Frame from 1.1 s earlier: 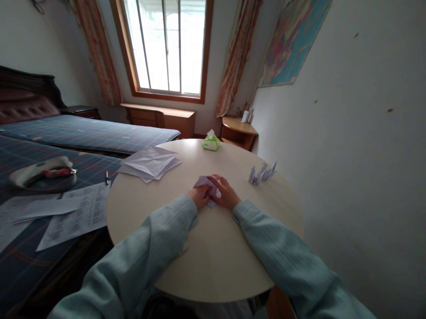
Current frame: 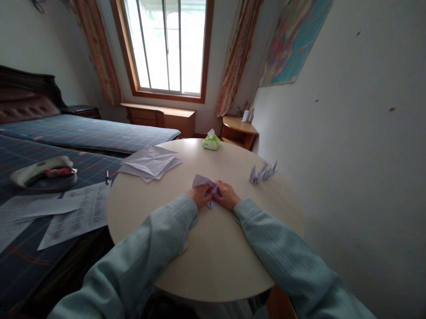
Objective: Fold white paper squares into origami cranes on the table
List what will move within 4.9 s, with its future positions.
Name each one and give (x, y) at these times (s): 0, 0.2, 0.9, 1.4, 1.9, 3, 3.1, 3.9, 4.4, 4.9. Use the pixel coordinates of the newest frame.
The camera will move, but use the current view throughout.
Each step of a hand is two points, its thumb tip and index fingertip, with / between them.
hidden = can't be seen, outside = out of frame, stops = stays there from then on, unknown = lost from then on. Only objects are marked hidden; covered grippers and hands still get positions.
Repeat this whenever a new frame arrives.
left hand: (211, 195)/(211, 193) (215, 196)/(213, 190) (216, 194)/(213, 193) (211, 186)/(208, 192) (211, 186)/(208, 189) (211, 193)/(208, 193) (210, 193)/(207, 193) (213, 198)/(212, 194) (213, 201)/(214, 193) (215, 196)/(213, 191)
right hand: (211, 195)/(212, 181) (210, 199)/(210, 181) (207, 202)/(209, 181) stops

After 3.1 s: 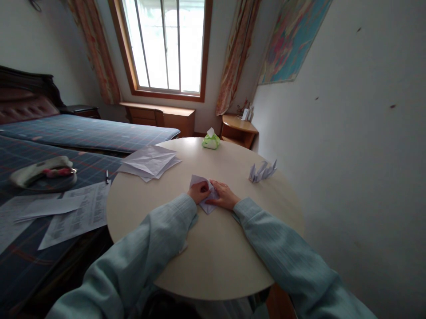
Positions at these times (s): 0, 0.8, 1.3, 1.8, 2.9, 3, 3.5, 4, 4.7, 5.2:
right hand: (206, 203)/(209, 181) (206, 203)/(208, 181) (207, 208)/(208, 179) (206, 206)/(208, 179) (208, 200)/(208, 180) (209, 194)/(209, 181) (211, 189)/(213, 187) stops

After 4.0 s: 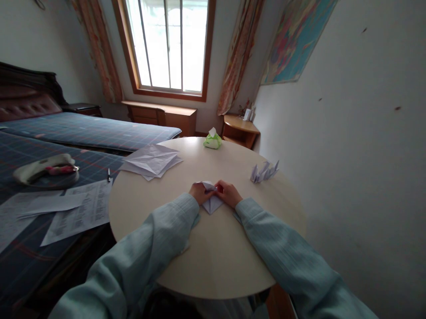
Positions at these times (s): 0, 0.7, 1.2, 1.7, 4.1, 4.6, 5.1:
left hand: (216, 192)/(214, 191) (213, 188)/(210, 189) (213, 188)/(212, 189) (213, 189)/(213, 188) (211, 186)/(210, 188) (211, 181)/(203, 168) (211, 183)/(211, 178)
right hand: (214, 192)/(215, 189) (213, 189)/(214, 187) (213, 189)/(214, 187) (214, 189)/(214, 189) (214, 188)/(216, 190) (219, 183)/(219, 187) (216, 186)/(217, 190)

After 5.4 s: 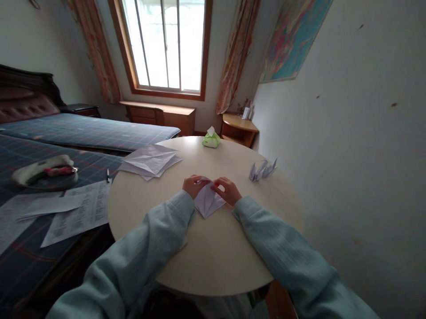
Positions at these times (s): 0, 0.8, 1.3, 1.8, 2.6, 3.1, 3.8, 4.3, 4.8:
partly folded white origami paper: (208, 198) (213, 195) (214, 196) (213, 196) (213, 193) (213, 192) (215, 186) stops
left hand: (208, 181)/(209, 181) (213, 184)/(212, 173) (209, 191)/(212, 185) stops
right hand: (212, 187)/(214, 188) (217, 182)/(216, 183) (217, 187)/(212, 185) (218, 187)/(214, 187) (216, 182)/(218, 187) (215, 185)/(219, 185) (219, 182)/(221, 182) stops

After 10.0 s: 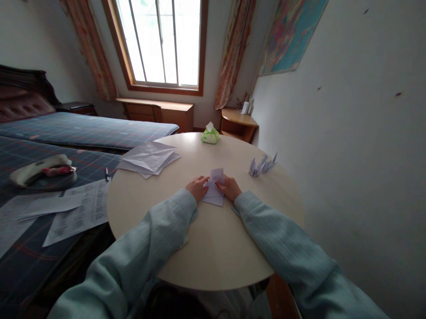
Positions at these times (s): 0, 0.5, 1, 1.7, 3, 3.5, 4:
partly folded white origami paper: (214, 188) (215, 188) (215, 188) (214, 188) (218, 187) (216, 187) (214, 198)
left hand: (207, 187)/(212, 179) (209, 189)/(214, 188) (210, 188)/(214, 187) (208, 185)/(210, 185) (215, 195)/(218, 191) (211, 186)/(212, 183) (212, 184)/(207, 187)

